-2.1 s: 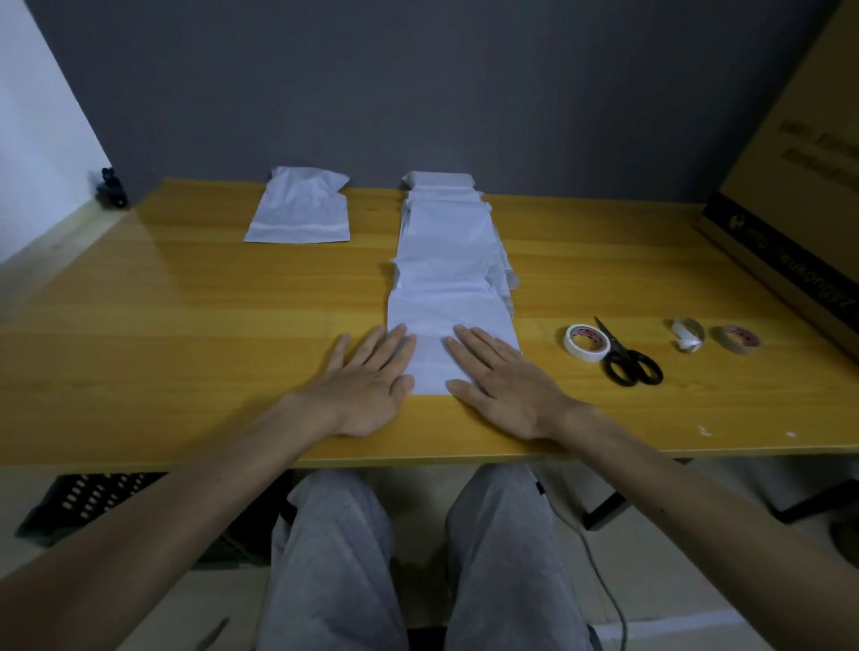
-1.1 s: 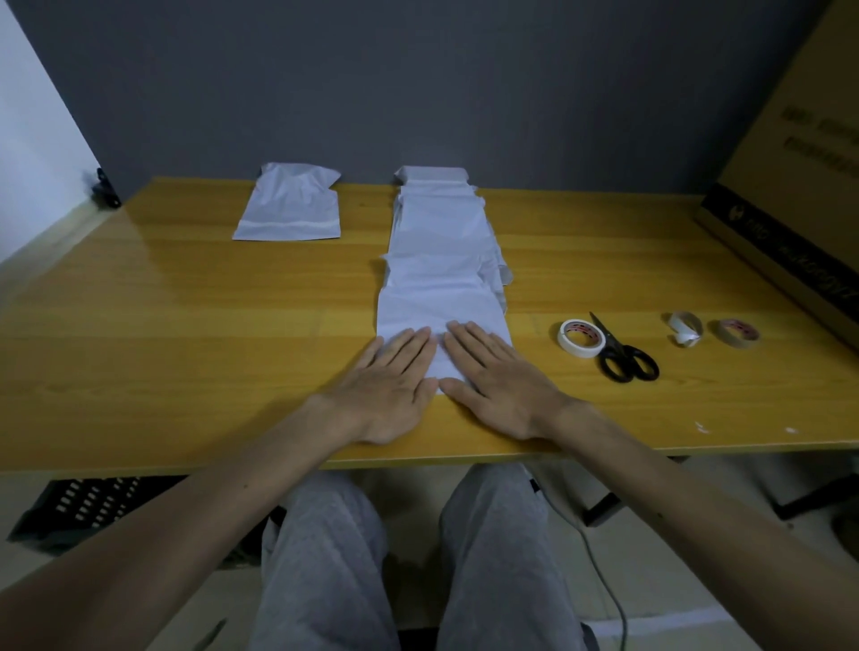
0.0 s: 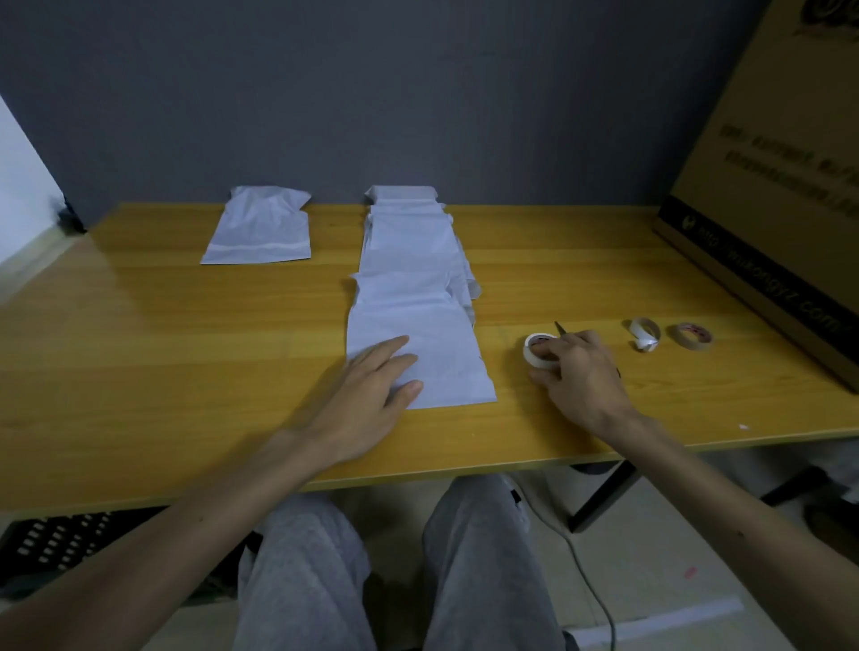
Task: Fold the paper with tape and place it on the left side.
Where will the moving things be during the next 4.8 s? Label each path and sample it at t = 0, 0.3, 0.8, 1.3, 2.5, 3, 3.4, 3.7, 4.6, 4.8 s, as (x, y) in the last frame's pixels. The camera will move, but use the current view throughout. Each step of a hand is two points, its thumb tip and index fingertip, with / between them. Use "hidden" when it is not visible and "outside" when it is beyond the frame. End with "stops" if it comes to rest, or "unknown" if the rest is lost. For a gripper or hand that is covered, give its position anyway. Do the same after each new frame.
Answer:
white tape roll: (544, 352) (499, 357) (448, 357) (438, 370) (423, 373) (421, 375) (414, 366) (424, 361) (418, 356) (416, 350)
left hand: (419, 378)/(421, 347) (442, 368)/(448, 330) (438, 360)/(440, 342) (439, 376)/(444, 359) (408, 373)/(417, 363) (406, 372)/(413, 369) (405, 366)/(409, 350) (413, 350)/(395, 357) (394, 345)/(394, 364) (386, 340)/(388, 363)
right hand: (536, 368)/(535, 347) (499, 356)/(491, 343) (463, 357)/(451, 352) (454, 369)/(442, 374) (430, 369)/(430, 383) (430, 371)/(434, 390) (430, 371)/(414, 369) (427, 368)/(409, 352) (416, 367)/(401, 346) (415, 361)/(401, 340)

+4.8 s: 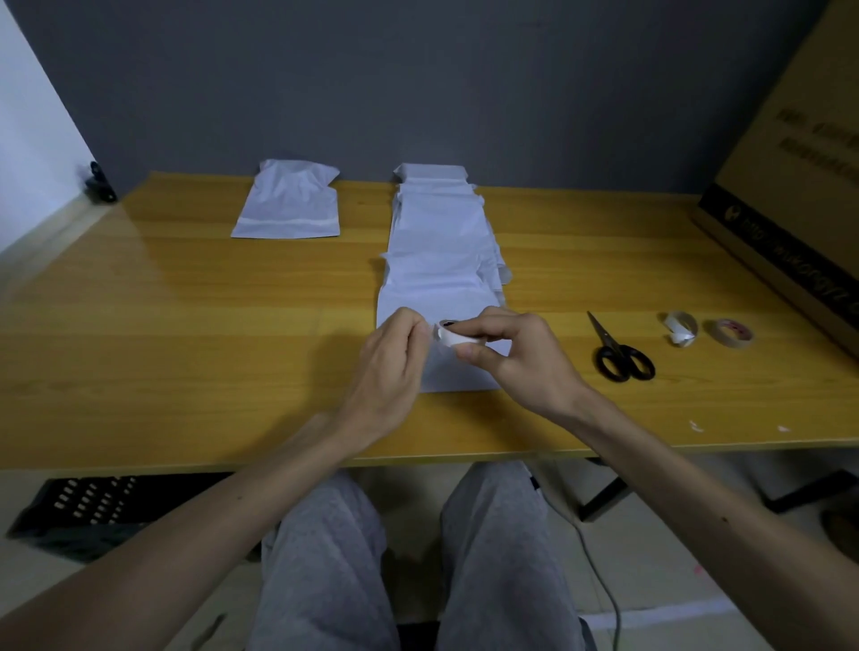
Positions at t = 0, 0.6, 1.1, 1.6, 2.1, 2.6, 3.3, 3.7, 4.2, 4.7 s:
white tape roll: (456, 334) (460, 333) (458, 348) (468, 344) (467, 353) (471, 342) (449, 321) (436, 322) (431, 323) (412, 338)
left hand: (423, 322)/(423, 346) (434, 325)/(433, 344) (431, 337)/(422, 354) (450, 339)/(432, 355) (436, 342)/(429, 359) (441, 336)/(424, 343) (411, 320)/(411, 347) (402, 330)/(402, 344) (403, 333)/(402, 347) (387, 341)/(371, 363)
right hand: (451, 344)/(438, 323) (453, 346)/(440, 325) (460, 353)/(448, 341) (468, 352)/(454, 335) (476, 363)/(462, 349) (478, 340)/(474, 314) (454, 326)/(465, 304) (440, 329)/(449, 305) (438, 327)/(446, 306) (418, 340)/(415, 321)

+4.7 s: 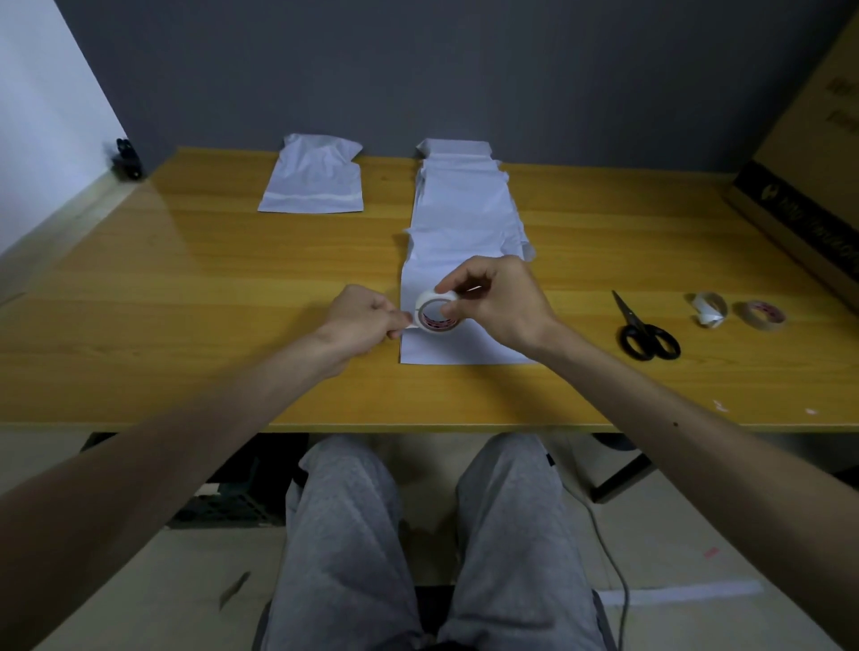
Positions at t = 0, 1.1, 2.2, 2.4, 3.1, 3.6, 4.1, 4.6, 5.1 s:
white tape roll: (438, 310) (426, 319) (423, 318) (422, 317) (428, 319) (454, 319) (471, 322) stops
left hand: (412, 314)/(397, 334) (404, 324)/(390, 336) (407, 359)/(413, 322) (400, 360)/(413, 322) (410, 346)/(417, 324) (409, 340)/(412, 325) (406, 339)/(411, 324) (415, 335)/(413, 330) (424, 340)/(419, 336)
right hand: (443, 312)/(442, 293) (430, 312)/(421, 305) (427, 313)/(419, 301) (427, 320)/(416, 301) (437, 317)/(426, 306) (468, 313)/(446, 301) (488, 309)/(456, 301) (489, 307)/(446, 305) (474, 309)/(451, 308)

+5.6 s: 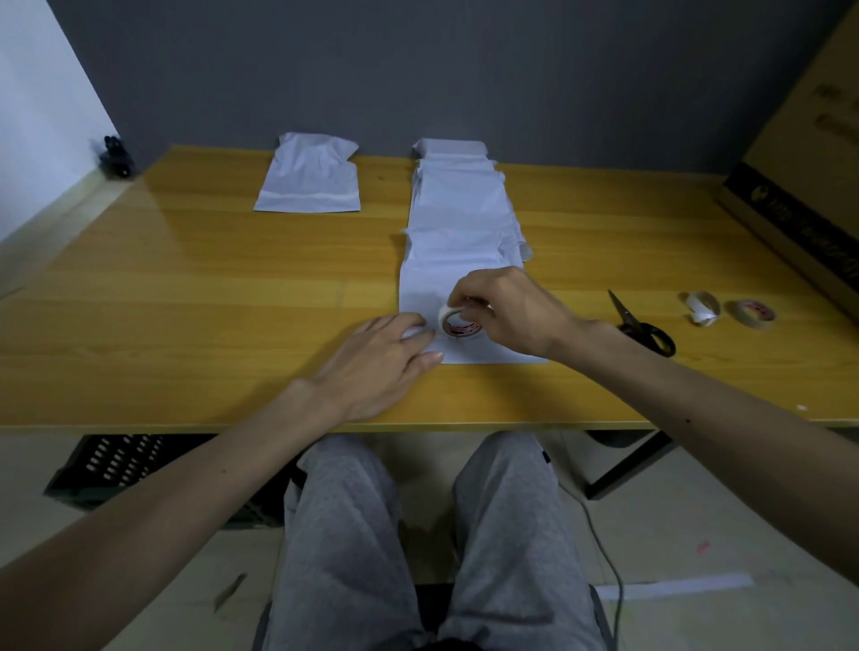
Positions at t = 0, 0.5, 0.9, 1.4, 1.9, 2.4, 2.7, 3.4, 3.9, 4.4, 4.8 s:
white tape roll: (462, 319) (456, 319) (448, 320) (450, 322) (457, 321) (484, 324) (498, 325) (501, 326) (495, 325) (487, 324) (483, 325)
left hand: (441, 353)/(437, 332) (441, 364)/(439, 321) (445, 362)/(439, 314) (443, 367)/(436, 319) (444, 364)/(437, 319) (443, 366)/(435, 321) (443, 367)/(436, 321) (450, 368)/(440, 322) (447, 365)/(448, 324) (457, 367)/(455, 323) (471, 370)/(464, 321)
right hand: (465, 305)/(453, 301) (466, 311)/(455, 298) (456, 318)/(444, 292) (461, 315)/(445, 292) (469, 311)/(444, 297) (500, 314)/(472, 301) (516, 318)/(485, 305) (535, 312)/(478, 307) (507, 313)/(483, 316) (500, 317)/(483, 309) (496, 321)/(468, 307)

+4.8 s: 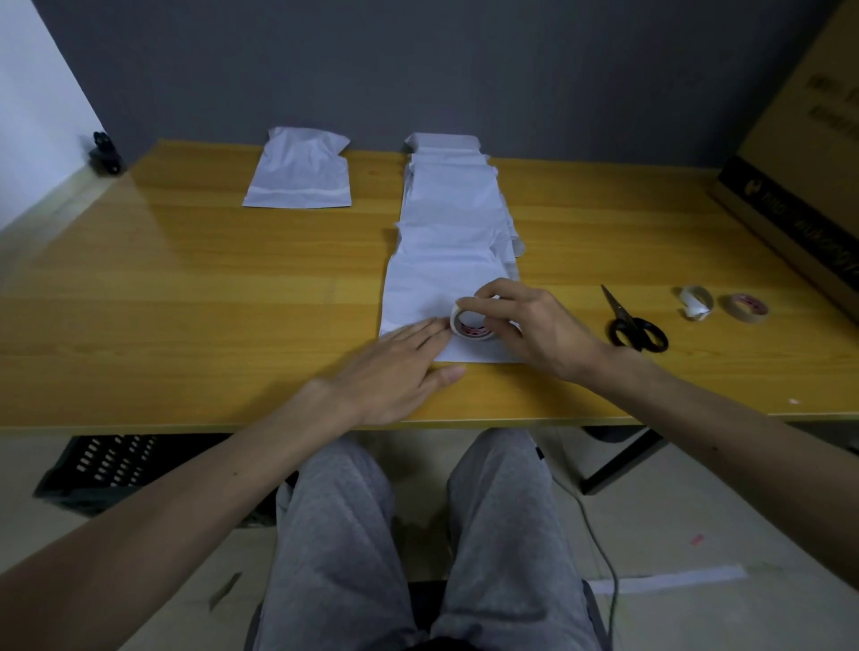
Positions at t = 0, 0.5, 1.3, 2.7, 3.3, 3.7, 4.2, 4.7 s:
white tape roll: (474, 321) (475, 320) (487, 321) (515, 326) (509, 326) stops
left hand: (462, 366)/(455, 317) (469, 369)/(462, 315) (466, 372)/(461, 321) (470, 369)/(463, 323) (472, 370)/(465, 324) (480, 373)/(474, 325) (495, 371)/(481, 322) (494, 369)/(486, 321)
right hand: (487, 316)/(459, 303) (487, 319)/(462, 300) (504, 316)/(484, 304) (537, 316)/(496, 314) (537, 312)/(499, 315) (526, 309)/(490, 312) (513, 317)/(492, 305) (517, 316)/(506, 304)

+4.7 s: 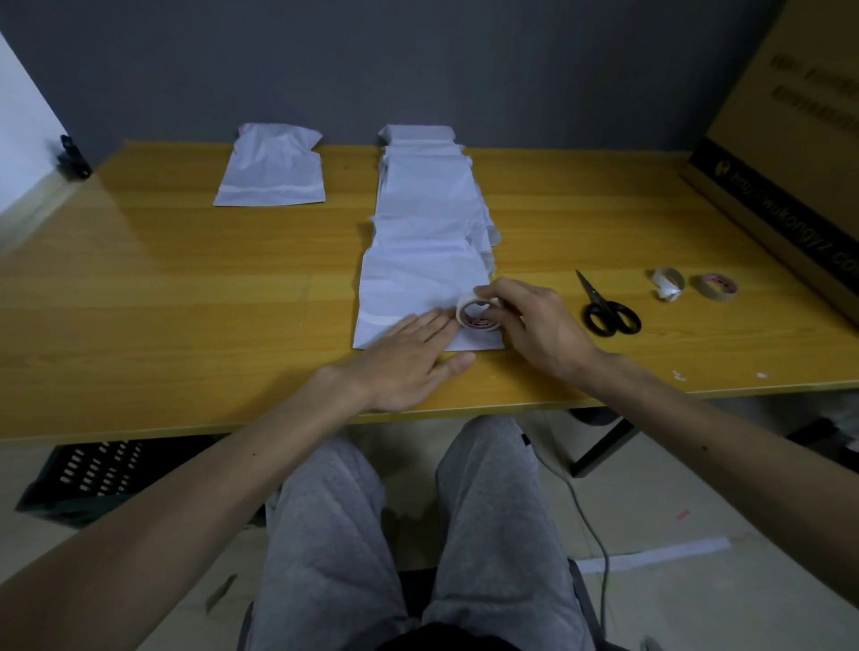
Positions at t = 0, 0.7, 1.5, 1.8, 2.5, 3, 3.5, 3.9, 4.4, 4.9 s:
white tape roll: (479, 311) (490, 316) (523, 316) (519, 316) (511, 316) (505, 312) (506, 310) (508, 311) (516, 312) (522, 312)
left hand: (468, 358)/(461, 311) (468, 354)/(464, 313) (468, 354)/(464, 317) (469, 355)/(464, 316) (470, 351)/(465, 313) (497, 348)/(482, 312) (504, 353)/(492, 311) stops
right hand: (491, 305)/(480, 293) (504, 307)/(483, 290) (547, 309)/(513, 296) (555, 306)/(499, 296) (541, 305)/(495, 300) (514, 306)/(487, 297) (516, 307)/(504, 285) (524, 307)/(505, 284) (536, 307)/(511, 288) (543, 308)/(519, 287)

